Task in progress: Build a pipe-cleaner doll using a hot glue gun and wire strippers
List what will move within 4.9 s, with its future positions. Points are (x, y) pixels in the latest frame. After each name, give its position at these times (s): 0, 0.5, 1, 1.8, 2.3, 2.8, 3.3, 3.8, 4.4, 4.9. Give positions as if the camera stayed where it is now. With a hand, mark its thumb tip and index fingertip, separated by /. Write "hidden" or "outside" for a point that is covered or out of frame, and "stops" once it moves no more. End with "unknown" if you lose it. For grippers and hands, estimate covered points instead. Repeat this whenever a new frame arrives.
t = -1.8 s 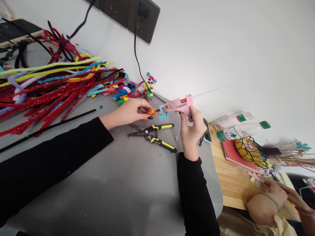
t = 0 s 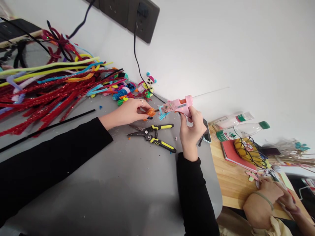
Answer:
pink hot glue gun: (178, 106) (176, 106) (179, 106) (184, 105) (185, 103) (180, 110) (183, 118) stops
orange pipe-cleaner bundle: (150, 112) (150, 112) (151, 112) (151, 111) (150, 106) (136, 90) (128, 84) (137, 87) (146, 105) (147, 102)
blue and red pipe-cleaner piece: hidden hidden hidden hidden hidden (135, 107) (135, 107) (151, 103) (173, 103) (177, 103)
left hand: (149, 118)/(152, 114) (149, 117)/(152, 113) (149, 118)/(152, 113) (151, 115)/(153, 111) (153, 112)/(153, 107) (139, 83)/(139, 83) (129, 78)/(131, 81) (145, 93)/(143, 88) (152, 108)/(149, 105) (152, 103)/(147, 102)
right hand: (184, 114)/(186, 107) (184, 114)/(185, 107) (184, 114)/(186, 106) (184, 114)/(190, 105) (182, 113)/(189, 106) (176, 116)/(179, 115) (159, 109)/(156, 107) (151, 107)/(151, 99) (174, 105)/(177, 105) (177, 104)/(180, 104)

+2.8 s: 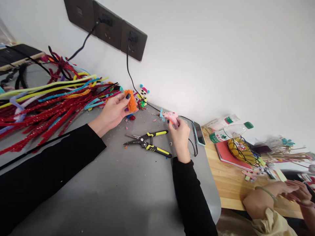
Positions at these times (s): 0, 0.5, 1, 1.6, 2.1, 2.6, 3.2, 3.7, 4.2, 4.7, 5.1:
pink hot glue gun: (171, 117) (170, 125) (170, 125) (170, 125) (170, 125) hidden hidden hidden hidden hidden hidden
orange pipe-cleaner bundle: (131, 102) (123, 97) (131, 99) (141, 114) stops
blue and red pipe-cleaner piece: (131, 118) (131, 118) (145, 112) (165, 111) (167, 111) (163, 110) (162, 111) (164, 112) (162, 112) (160, 112) (157, 113)
left hand: (133, 95)/(133, 95) (123, 92)/(126, 94) (138, 104)/(137, 99) (146, 117)/(144, 113) (146, 112)/(142, 111) (146, 114)/(143, 111) (147, 115)/(143, 112) (146, 116)/(144, 112) stops
right hand: (170, 122)/(172, 121) (153, 117)/(150, 115) (146, 115)/(145, 108) (166, 113)/(169, 112) (169, 112)/(172, 111) (164, 112)/(165, 107) (163, 114)/(167, 115) (164, 113)/(167, 111) (161, 114)/(164, 109) (161, 114)/(164, 110) (159, 114)/(162, 112)

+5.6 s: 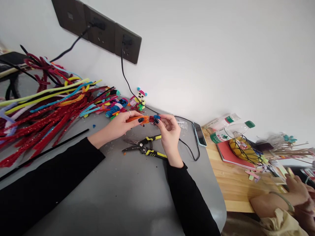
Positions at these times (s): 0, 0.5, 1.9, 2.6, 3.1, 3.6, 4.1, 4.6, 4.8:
orange pipe-cleaner bundle: (139, 119) (139, 120) (139, 121) (138, 121) (138, 121) (138, 118) (144, 122) (144, 135) (143, 135)
blue and red pipe-cleaner piece: (155, 119) (152, 120) (151, 122) (150, 122) (150, 121) (150, 109) (154, 120) (158, 138) (157, 139)
left hand: (146, 120)/(144, 120) (145, 120)/(144, 121) (145, 122)/(143, 122) (145, 122)/(142, 123) (144, 121)/(143, 122) (142, 114)/(141, 115) (147, 121)/(145, 121) (151, 136)/(150, 135) (150, 136)/(150, 136)
right hand: (156, 119)/(159, 117) (152, 122)/(155, 120) (151, 123)/(152, 120) (151, 124)/(151, 121) (150, 124)/(151, 120) (163, 117)/(162, 115) (165, 115)/(158, 114) (166, 115)/(153, 113) (163, 116)/(149, 115)

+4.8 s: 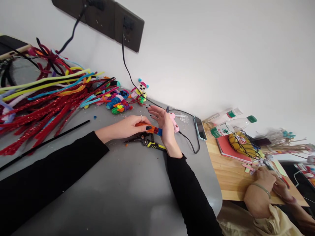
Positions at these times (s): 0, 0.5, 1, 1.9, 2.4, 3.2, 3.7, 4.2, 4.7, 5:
orange pipe-cleaner bundle: (145, 127) (145, 128) (145, 128) (146, 129) (146, 129) (146, 129) (147, 129) (147, 127) (140, 112) (140, 114)
blue and red pipe-cleaner piece: (158, 131) (158, 132) (158, 132) (159, 133) (159, 133) (158, 133) (158, 132) (160, 129) (153, 111) (153, 115)
left hand: (152, 128)/(151, 129) (153, 129)/(151, 130) (153, 130)/(150, 130) (155, 131)/(150, 130) (155, 131)/(150, 130) (154, 131)/(150, 131) (153, 131)/(150, 130) (155, 128)/(152, 127) (143, 113)/(144, 111) (145, 115)/(146, 114)
right hand: (166, 108)/(151, 107) (164, 108)/(149, 108) (165, 107)/(148, 109) (168, 107)/(151, 110) (169, 106)/(150, 110) (168, 107)/(149, 111) (168, 105)/(148, 111) (176, 107)/(158, 106) (157, 110)/(155, 108) (153, 113)/(153, 112)

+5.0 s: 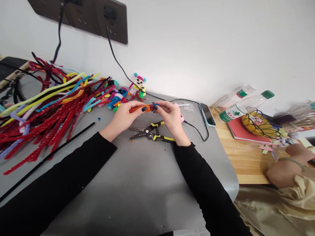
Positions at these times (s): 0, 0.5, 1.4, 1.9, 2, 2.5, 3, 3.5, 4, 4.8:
pink hot glue gun: (181, 117) (181, 117) (181, 117) (181, 117) (181, 117) (181, 117) (172, 108) (172, 108) (178, 105) (180, 107)
orange pipe-cleaner bundle: (141, 109) (141, 109) (139, 107) (141, 110) (142, 113) (145, 121) (145, 117) (144, 117) (148, 113) (146, 111)
blue and red pipe-cleaner piece: (154, 108) (153, 108) (148, 96) (150, 106) (150, 110) (156, 116) (155, 115) (151, 109) (155, 108) (159, 110)
left hand: (146, 109)/(147, 108) (145, 109)/(146, 108) (145, 104)/(141, 103) (145, 111)/(140, 107) (144, 112)/(140, 110) (142, 112)/(142, 111) (146, 118)/(145, 117) (142, 113)/(143, 112) (148, 114)/(146, 110) (147, 112)/(151, 107)
right hand: (153, 105)/(154, 104) (153, 106)/(153, 105) (167, 97)/(166, 97) (167, 96)/(164, 101) (167, 96)/(163, 102) (180, 93)/(172, 107) (177, 111)/(179, 109) (179, 116)/(176, 114) (183, 110)/(182, 108) (161, 109)/(159, 107)

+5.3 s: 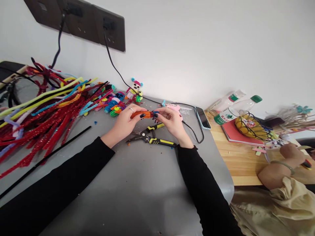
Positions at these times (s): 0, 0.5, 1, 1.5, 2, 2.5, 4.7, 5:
orange pipe-cleaner bundle: (142, 115) (146, 118) (144, 121) stops
blue and red pipe-cleaner piece: (154, 114) (152, 109) (147, 111) stops
pale yellow pipe cleaner: (43, 96) (43, 96) (43, 96) (18, 107) (45, 29) (139, 118) (45, 103) (45, 103)
left hand: (141, 113)/(146, 112) (146, 117)/(146, 110) (144, 117)/(142, 118) (67, 89)/(63, 84) (46, 46)/(39, 31) (137, 110)/(138, 103) (9, 91)/(0, 78) (55, 98)/(56, 91)
right hand: (155, 114)/(154, 113) (156, 110)/(157, 104) (161, 106)/(162, 108) (163, 107)/(163, 108) (164, 107)/(164, 109) (152, 114)/(157, 96) (170, 111)/(169, 96) (169, 111)/(169, 96)

